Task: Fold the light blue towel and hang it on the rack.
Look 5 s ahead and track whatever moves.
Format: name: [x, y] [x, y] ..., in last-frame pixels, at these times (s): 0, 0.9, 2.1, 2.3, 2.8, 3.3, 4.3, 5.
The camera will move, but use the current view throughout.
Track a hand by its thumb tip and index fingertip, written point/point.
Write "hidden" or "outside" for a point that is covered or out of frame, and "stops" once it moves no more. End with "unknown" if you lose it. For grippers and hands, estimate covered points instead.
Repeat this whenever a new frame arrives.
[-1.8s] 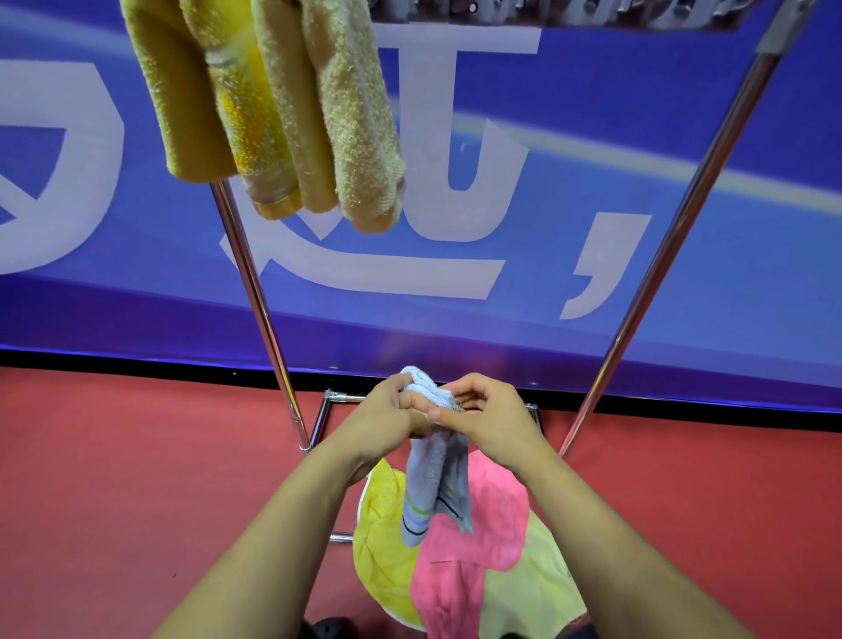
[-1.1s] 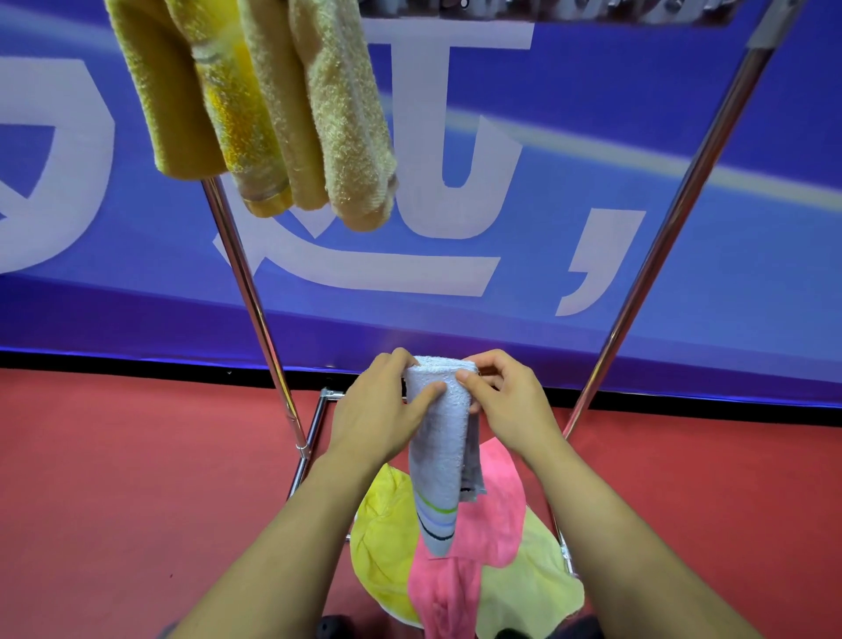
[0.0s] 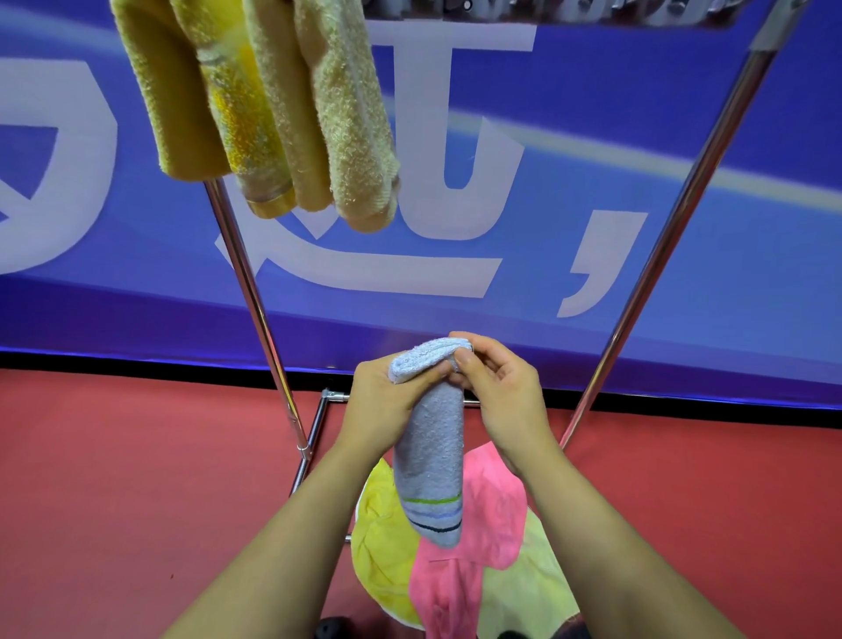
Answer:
light blue striped towel: [430, 443] [435, 413] [445, 392] [431, 418] [453, 491] [471, 437] [462, 426] [440, 461]
left hand: [446, 364]/[446, 348] [457, 337]/[454, 318] [454, 299]/[452, 291] [400, 307]/[400, 298] [422, 388]/[408, 373] [425, 341]/[490, 380] [465, 379]/[467, 389] [465, 411]/[467, 413]
right hand: [460, 351]/[452, 335] [416, 431]/[435, 430] [430, 435]/[438, 428] [430, 442]/[438, 372] [445, 425]/[429, 414] [487, 370]/[479, 325] [470, 355]/[467, 322] [451, 387]/[454, 385]

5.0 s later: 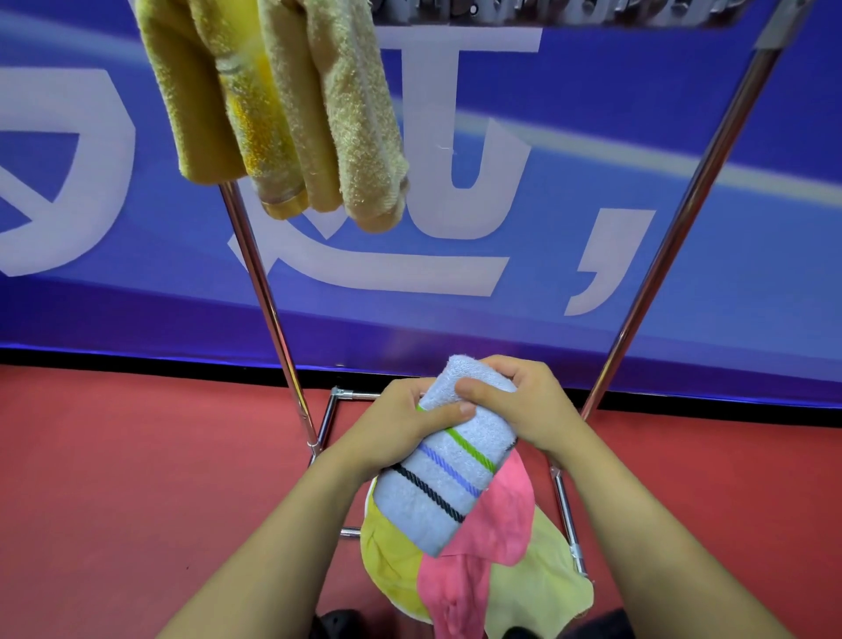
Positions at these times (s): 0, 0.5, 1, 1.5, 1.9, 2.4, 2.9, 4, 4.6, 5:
light blue striped towel: [447, 455] [473, 442] [469, 442] [434, 388] [453, 373] [464, 290] [462, 1] [431, 60] [432, 90] [432, 90]
left hand: [472, 406]/[474, 408] [481, 478]/[489, 441] [488, 454]/[492, 424] [438, 394]/[432, 382] [469, 406]/[471, 353] [446, 268]/[468, 284] outside [402, 81]/[455, 64] [458, 372]/[445, 353] [457, 475]/[442, 466]
right hand: [458, 383]/[461, 381] [481, 370]/[484, 375] [476, 368]/[478, 368] [467, 358]/[464, 361] [458, 360]/[448, 360] [487, 278]/[468, 291] outside [439, 102]/[435, 74] [484, 375]/[491, 344] [496, 503]/[499, 479]

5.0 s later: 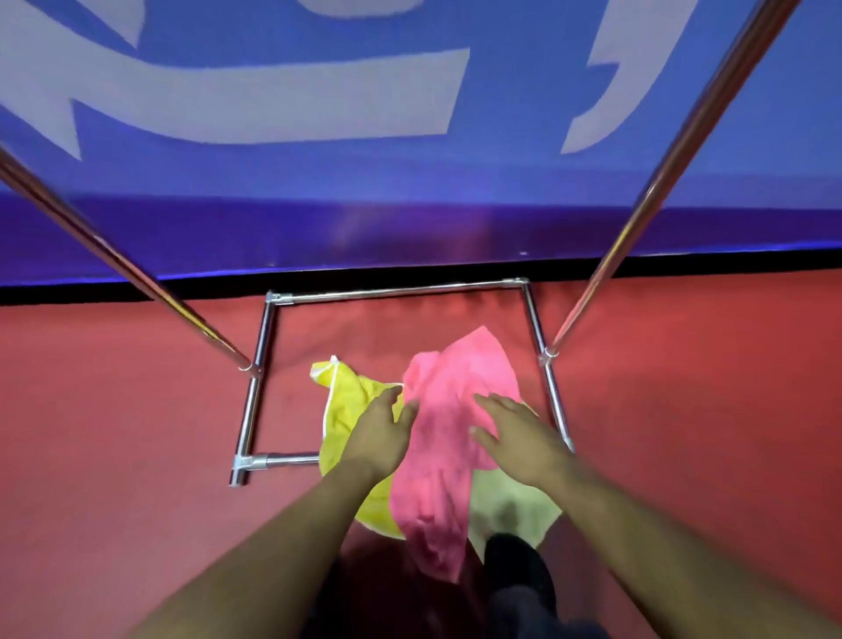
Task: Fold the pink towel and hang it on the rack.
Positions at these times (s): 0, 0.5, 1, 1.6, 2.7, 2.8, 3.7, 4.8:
pink towel: [447, 441] [452, 436] [457, 433] [435, 413] hidden hidden outside outside
left hand: [416, 399]/[399, 386] [434, 407]/[399, 403] [450, 417]/[443, 424] [433, 360]/[461, 378] unknown
right hand: [471, 426]/[475, 391] [467, 437]/[478, 438] [481, 415]/[472, 421] [473, 362]/[436, 402] unknown

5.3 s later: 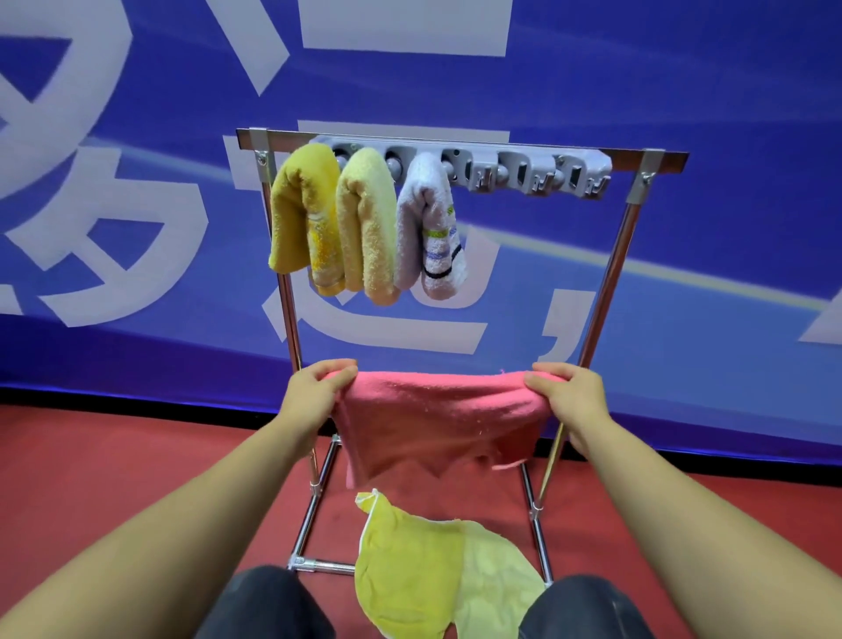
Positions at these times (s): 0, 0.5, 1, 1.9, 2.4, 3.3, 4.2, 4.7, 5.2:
pink towel: [441, 422] [415, 436] [428, 420] [431, 446] [427, 438] [425, 428] [435, 430] [441, 461] [428, 501]
left hand: [355, 369]/[357, 363] [330, 382]/[340, 361] [331, 370]/[337, 362] [346, 406]/[346, 407] [332, 368]/[340, 364] [324, 362]/[320, 356] [328, 363]/[328, 375] [370, 411]/[362, 411] [409, 432]/[411, 435]
right hand: [524, 380]/[530, 370] [504, 405]/[505, 389] [502, 401]/[506, 391] [509, 440]/[519, 432] [533, 387]/[531, 380] [537, 385]/[542, 369] [554, 378]/[552, 379] [519, 419]/[520, 419] [469, 431]/[467, 434]

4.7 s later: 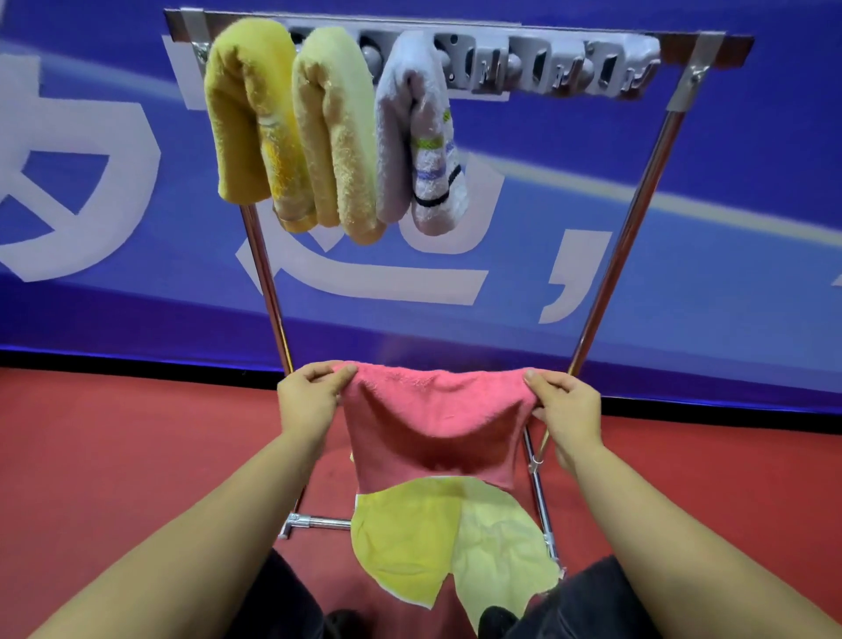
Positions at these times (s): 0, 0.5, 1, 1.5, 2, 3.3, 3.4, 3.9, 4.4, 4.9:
pink towel: [437, 424] [423, 466] [437, 424] [427, 457] [437, 424] [450, 408] [444, 411] [452, 423] [477, 435] [455, 439]
left hand: [355, 370]/[346, 370] [401, 391]/[403, 395] [435, 381]/[436, 380] [431, 373]/[439, 377] [400, 382]/[412, 369] [419, 382]/[410, 376] [417, 380]/[403, 366] [420, 387]/[421, 375] [448, 450]/[476, 417] [442, 424]/[433, 391]
right hand: [525, 376]/[527, 376] [468, 389]/[466, 393] [450, 377]/[448, 380] [443, 374]/[438, 377] [453, 371]/[451, 372] [509, 358]/[506, 357] [509, 357]/[505, 357] [511, 358]/[507, 357] [497, 369]/[494, 370] [466, 386]/[465, 384]

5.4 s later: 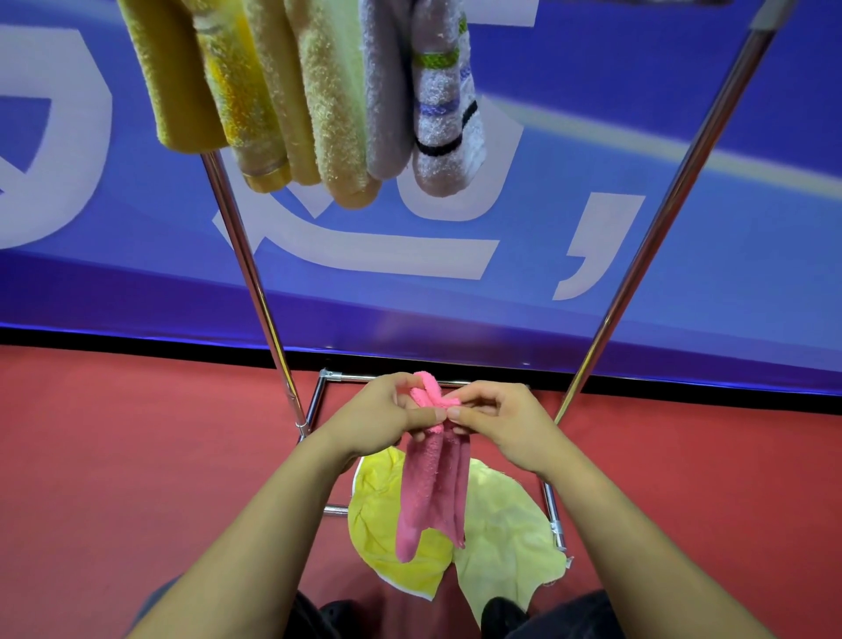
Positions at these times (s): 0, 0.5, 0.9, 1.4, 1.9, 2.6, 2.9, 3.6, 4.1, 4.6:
pink towel: [434, 468] [446, 463] [442, 448] [449, 439] [427, 428] [420, 411] [408, 422] [424, 406] [403, 366] [418, 384]
left hand: [447, 413]/[444, 399] [426, 392]/[432, 398] [424, 394]/[444, 391] [441, 383]/[415, 379] [430, 366]/[416, 324] [425, 350]/[428, 335] [433, 362]/[436, 358] [440, 335]/[443, 317] [399, 260]/[396, 243] [426, 293]/[425, 274]
right hand: [450, 415]/[444, 405] [439, 426]/[439, 398] [448, 402]/[448, 389] [472, 373]/[469, 363] [453, 355]/[446, 343] [431, 349]/[435, 314] [411, 402]/[443, 322] [401, 440]/[412, 427] [406, 493]/[409, 470] [405, 438]/[407, 428]

